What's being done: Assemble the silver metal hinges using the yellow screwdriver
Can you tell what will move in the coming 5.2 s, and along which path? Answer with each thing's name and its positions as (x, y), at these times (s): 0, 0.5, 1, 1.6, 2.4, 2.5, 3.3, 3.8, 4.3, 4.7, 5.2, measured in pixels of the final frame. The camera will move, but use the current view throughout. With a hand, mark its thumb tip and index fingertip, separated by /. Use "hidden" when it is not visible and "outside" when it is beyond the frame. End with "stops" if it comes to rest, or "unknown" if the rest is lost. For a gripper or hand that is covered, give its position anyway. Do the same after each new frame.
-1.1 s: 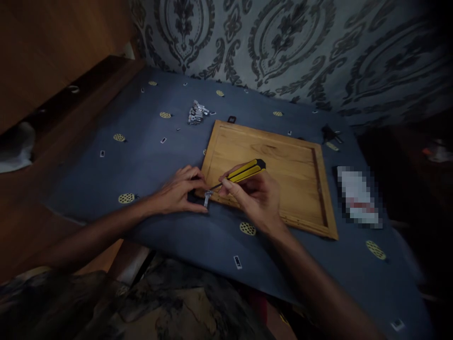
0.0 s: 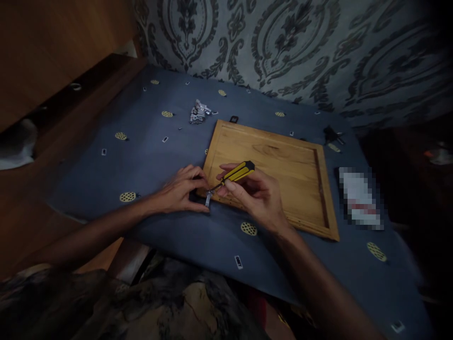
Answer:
yellow and black screwdriver: (234, 175) (244, 175) (239, 174) (236, 180) (238, 184) (236, 181) (242, 174) (239, 174) (233, 174) (248, 172) (240, 173)
right hand: (219, 184)/(217, 174) (231, 179)/(231, 174) (224, 177)/(227, 174) (218, 185)/(224, 184) (220, 188)/(222, 186) (222, 188)/(222, 188) (226, 172)/(236, 177) (219, 175)/(231, 178) (216, 182)/(223, 179) (228, 171)/(239, 174) (219, 175)/(233, 178)

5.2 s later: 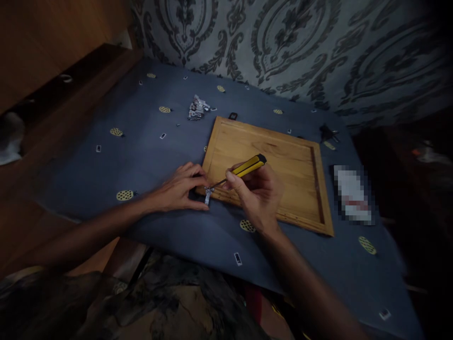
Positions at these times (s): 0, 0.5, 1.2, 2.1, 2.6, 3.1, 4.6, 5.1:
yellow and black screwdriver: (241, 171) (234, 173) (243, 171) (237, 173) (244, 173) (239, 173) (225, 160) (226, 160)
right hand: (220, 173)/(233, 176) (217, 180)/(221, 178) (225, 173)/(237, 181) (217, 178)/(224, 177) (226, 172)/(234, 176) (220, 176)/(227, 176) (212, 161)/(219, 170) (212, 162)/(222, 172)

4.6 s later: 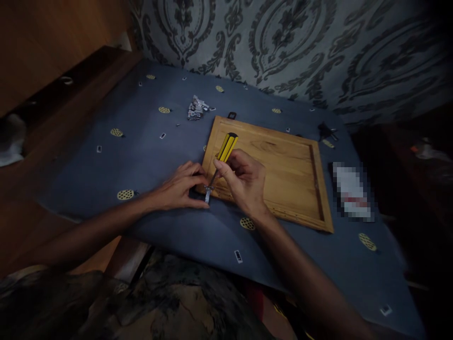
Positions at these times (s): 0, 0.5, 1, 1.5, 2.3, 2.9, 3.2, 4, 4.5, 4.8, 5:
yellow and black screwdriver: (224, 158) (225, 158) (235, 164) (237, 165) (228, 163) (236, 163) (234, 164) (230, 163) (235, 165) stops
right hand: (211, 159)/(218, 168) (211, 160)/(222, 170) (219, 165)/(232, 175) (221, 166)/(232, 176) (214, 172)/(222, 169) (221, 167)/(237, 170) (219, 169)/(233, 173) (213, 168)/(222, 172) (220, 168)/(227, 173) stops

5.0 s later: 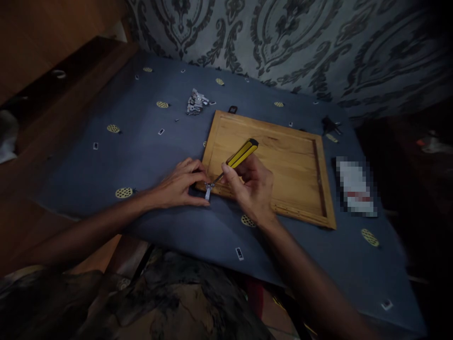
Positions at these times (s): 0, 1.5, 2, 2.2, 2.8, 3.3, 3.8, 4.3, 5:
yellow and black screwdriver: (236, 161) (239, 163) (235, 164) (234, 159) (251, 162) (242, 164) (238, 167) (237, 166) (244, 164)
right hand: (221, 164)/(230, 171) (222, 167)/(228, 168) (213, 170)/(223, 168) (217, 168)/(219, 160) (226, 162)/(237, 166) (221, 166)/(233, 169) (215, 171)/(226, 169) (216, 172)/(221, 174) (224, 166)/(230, 174)

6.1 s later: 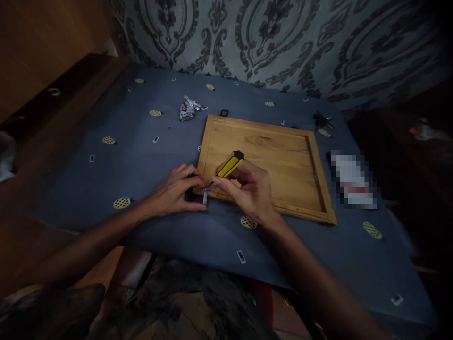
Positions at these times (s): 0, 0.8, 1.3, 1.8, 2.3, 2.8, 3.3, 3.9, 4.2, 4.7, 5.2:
yellow and black screwdriver: (226, 168) (234, 165) (230, 167) (229, 166) (238, 165) (233, 166) (229, 169) (264, 159) (238, 166) (233, 168) (230, 168)
right hand: (207, 177)/(220, 182) (213, 170)/(227, 176) (213, 173)/(226, 181) (208, 171)/(225, 179) (218, 167)/(234, 176) (213, 170)/(226, 177) (207, 178)/(219, 176) (232, 160)/(235, 164) (218, 168)/(226, 175) (213, 172)/(220, 178) (209, 179)/(216, 177)

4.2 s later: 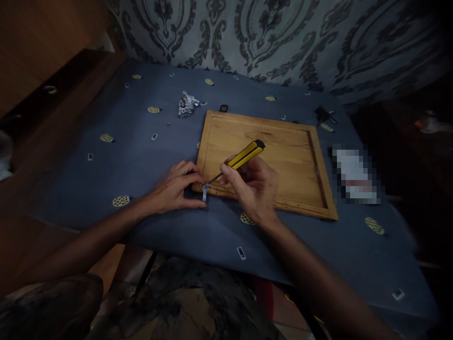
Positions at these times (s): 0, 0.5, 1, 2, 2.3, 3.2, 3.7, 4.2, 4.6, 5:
yellow and black screwdriver: (238, 161) (232, 163) (229, 164) (233, 163) (230, 166) (235, 161) (231, 162) (228, 165) (254, 158) (233, 163)
right hand: (217, 164)/(225, 172) (211, 168)/(220, 175) (208, 175)/(215, 173) (211, 167)/(223, 173) (206, 177)/(213, 170) (210, 169)/(222, 171) (207, 172)/(217, 173) (207, 174)/(217, 177) (223, 162)/(233, 168) (213, 169)/(223, 174)

